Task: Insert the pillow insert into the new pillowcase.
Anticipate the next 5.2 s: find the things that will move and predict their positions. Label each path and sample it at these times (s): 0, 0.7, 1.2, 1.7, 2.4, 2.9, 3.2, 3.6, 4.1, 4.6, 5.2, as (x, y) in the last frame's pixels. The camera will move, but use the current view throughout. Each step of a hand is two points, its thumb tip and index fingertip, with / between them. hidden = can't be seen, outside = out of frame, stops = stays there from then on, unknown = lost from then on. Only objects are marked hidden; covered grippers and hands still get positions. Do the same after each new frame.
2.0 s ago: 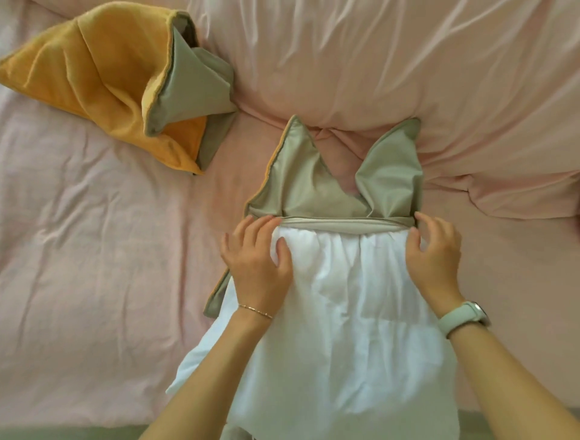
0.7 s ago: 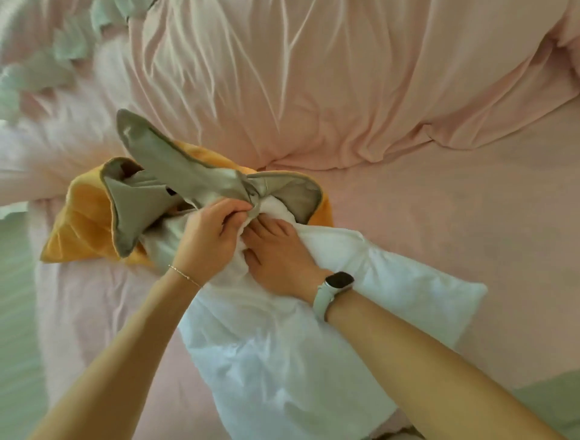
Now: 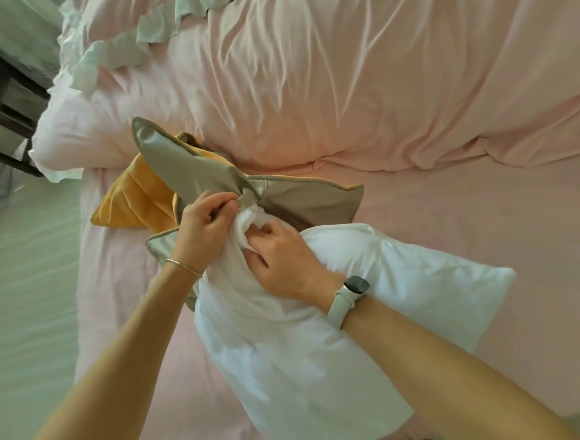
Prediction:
white pillow insert: (331, 318) (328, 318) (389, 376) (388, 390) (373, 381) (373, 368) (389, 336) (370, 380) (398, 399) (405, 377) (394, 353)
green and yellow pillowcase: (240, 186) (232, 211) (344, 235) (346, 246) (344, 242) (341, 238) (317, 209) (350, 243) (371, 242) (366, 238) (366, 205)
left hand: (230, 199)/(240, 189) (259, 255)/(233, 239) (372, 274)/(361, 267) (358, 287)/(366, 286) (281, 304)/(261, 278) (251, 301)/(256, 310) (263, 270)/(265, 284) (269, 315)/(270, 313) (328, 281)/(311, 248) (426, 270)/(430, 271) (353, 227)/(351, 229)
right hand: (243, 248)/(246, 245) (328, 233)/(327, 208) (434, 264)/(430, 255) (416, 280)/(412, 274) (424, 313)/(411, 293) (292, 357)/(282, 314) (332, 238)/(339, 223) (329, 336)/(327, 308) (411, 337)/(389, 314) (496, 287)/(505, 262) (399, 289)/(404, 251)

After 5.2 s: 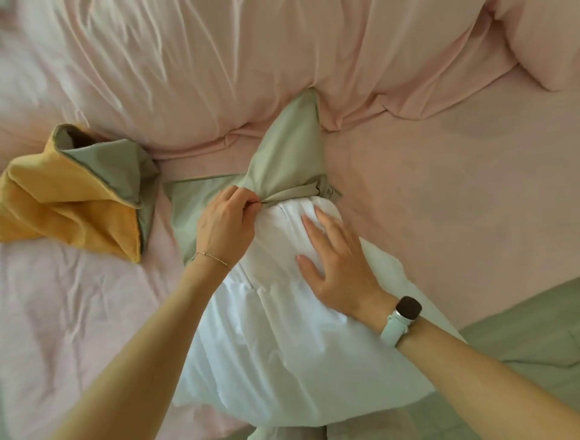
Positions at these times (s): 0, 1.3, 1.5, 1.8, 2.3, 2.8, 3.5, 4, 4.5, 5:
white pillow insert: (299, 313) (192, 360) (185, 366) (215, 344) (257, 342) (247, 321) (268, 327) (265, 325) (279, 316) (267, 325)
green and yellow pillowcase: (263, 177) (140, 175) (136, 168) (151, 175) (216, 184) (231, 188) (225, 199) (226, 198) (222, 202) (224, 205)
left hand: (253, 201)/(253, 203) (165, 263)/(135, 219) (134, 266)/(132, 242) (217, 262)/(181, 222) (268, 295)/(259, 262) (288, 267)/(267, 222) (248, 292)/(224, 266) (245, 294)/(227, 271) (258, 268)/(247, 249) (186, 308)/(170, 296)
right hand: (297, 254)/(305, 216) (229, 214)/(221, 176) (177, 199)/(183, 173) (208, 201)/(213, 205) (305, 193)/(305, 217) (323, 223)/(322, 240) (242, 230)/(237, 238) (236, 221)/(235, 228) (219, 238)/(220, 244) (246, 252)/(248, 249)

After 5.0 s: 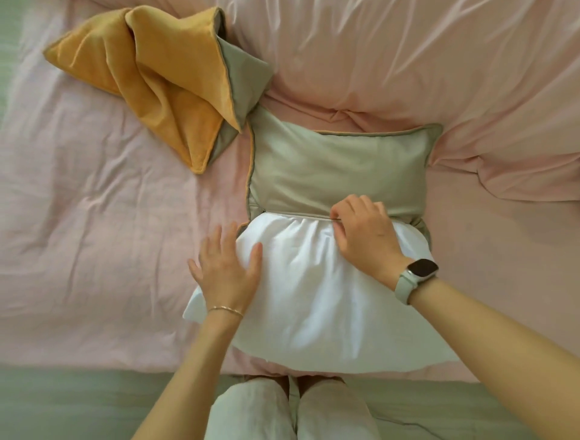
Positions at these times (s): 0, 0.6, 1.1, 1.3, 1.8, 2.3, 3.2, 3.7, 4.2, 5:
white pillow insert: (322, 295) (338, 292) (354, 276) (363, 279) (332, 281) (353, 284) (402, 258) (332, 265) (331, 274) (371, 272)
green and yellow pillowcase: (340, 172) (335, 170) (337, 158) (342, 165) (342, 163) (349, 166) (387, 109) (335, 148) (337, 147) (365, 145)
left hand: (258, 241)/(237, 222) (294, 260)/(281, 228) (325, 241)/(328, 212) (326, 210)/(320, 192) (272, 212)/(270, 197) (252, 218)/(244, 206) (318, 131)/(340, 134) (235, 207)/(230, 201) (346, 192)/(353, 195) (391, 172)/(391, 177)
right hand: (341, 223)/(338, 221) (297, 199)/(295, 200) (307, 173)/(305, 179) (304, 183)/(302, 191) (357, 218)/(346, 206) (291, 251)/(296, 239) (361, 162)/(359, 163) (416, 227)/(429, 215) (394, 231)/(378, 252) (426, 217)/(440, 198)

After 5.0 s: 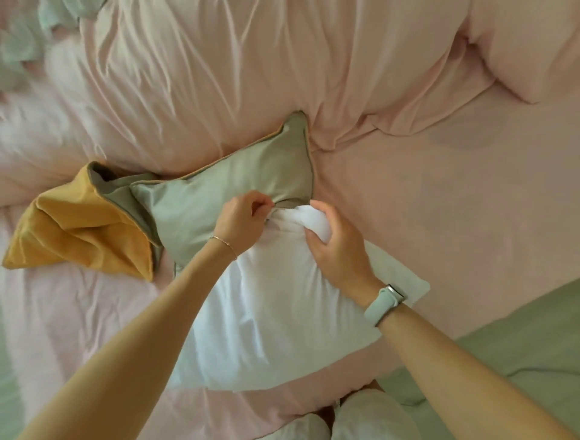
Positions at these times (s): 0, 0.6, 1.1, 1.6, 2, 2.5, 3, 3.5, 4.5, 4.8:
white pillow insert: (285, 299) (317, 237) (262, 256) (273, 247) (205, 367) (219, 407) (266, 337) (293, 306) (306, 275) (304, 274)
green and yellow pillowcase: (236, 191) (206, 149) (169, 159) (161, 164) (170, 233) (142, 301) (183, 200) (233, 198) (232, 197) (235, 191)
left hand: (262, 202)/(269, 203) (216, 198)/(214, 193) (167, 210)/(168, 205) (160, 223)/(156, 224) (161, 212)/(165, 197) (147, 308)/(153, 285) (134, 233)/(129, 225) (250, 236)/(252, 221) (213, 264)/(207, 265) (191, 258)/(196, 257)
right hand: (306, 224)/(312, 198) (253, 214)/(259, 182) (178, 227)/(179, 204) (235, 189)/(241, 143) (188, 308)/(192, 269) (252, 289)/(263, 275) (147, 148)/(174, 110) (301, 202)/(303, 180) (246, 290)/(233, 274) (228, 299)/(219, 273)

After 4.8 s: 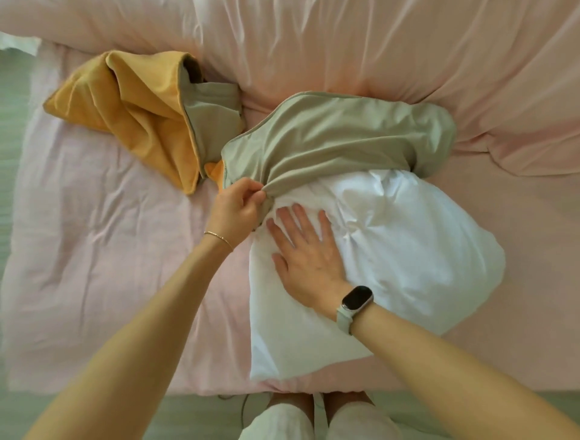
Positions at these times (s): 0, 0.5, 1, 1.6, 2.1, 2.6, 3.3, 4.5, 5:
white pillow insert: (367, 263) (353, 282) (349, 274) (374, 268) (365, 277) (343, 262) (362, 280) (459, 282) (416, 263)
green and yellow pillowcase: (331, 145) (311, 156) (320, 145) (326, 149) (333, 151) (336, 141) (354, 148) (317, 159) (303, 184)
left hand: (257, 191)/(261, 194) (258, 220)/(258, 217) (334, 164)/(330, 169) (335, 179)/(345, 167) (386, 178)/(362, 176) (375, 134)/(380, 156) (409, 165)/(416, 165) (285, 236)/(290, 259) (277, 263)/(277, 259)
right hand: (276, 251)/(274, 221) (315, 255)/(308, 245) (354, 222)/(353, 199) (403, 208)/(390, 203) (410, 208)/(395, 196) (343, 167)/(333, 157) (393, 200)/(384, 204) (389, 241)/(374, 211) (332, 289)/(326, 255)

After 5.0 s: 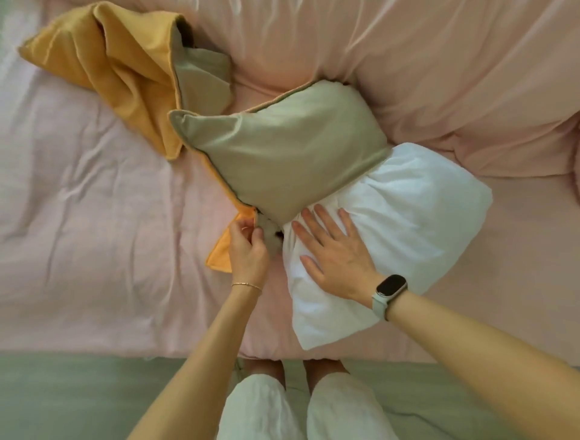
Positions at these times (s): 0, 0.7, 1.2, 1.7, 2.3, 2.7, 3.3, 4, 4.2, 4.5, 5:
white pillow insert: (381, 236) (339, 231) (339, 234) (332, 230) (310, 263) (297, 260) (316, 267) (335, 270) (339, 261) (319, 268) (239, 272)
green and yellow pillowcase: (285, 154) (265, 138) (264, 133) (248, 144) (256, 145) (249, 149) (257, 150) (305, 146) (305, 146) (305, 146) (351, 145)
left hand: (255, 228)/(255, 223) (200, 213)/(196, 208) (284, 179)/(287, 181) (247, 186)/(248, 190) (316, 189)/(308, 176) (286, 226)/(280, 206) (381, 269)/(352, 262) (260, 234)/(242, 224) (233, 266)/(225, 267) (210, 257)/(212, 252) (182, 155)/(202, 141)
right hand: (304, 255)/(301, 226) (298, 238)/(287, 234) (332, 204)/(323, 184) (297, 211)/(287, 196) (338, 206)/(316, 197) (350, 177)/(338, 172) (355, 158)/(353, 149) (330, 262)/(317, 233) (276, 313)/(257, 264) (225, 246)/(214, 211) (230, 169)/(273, 198)

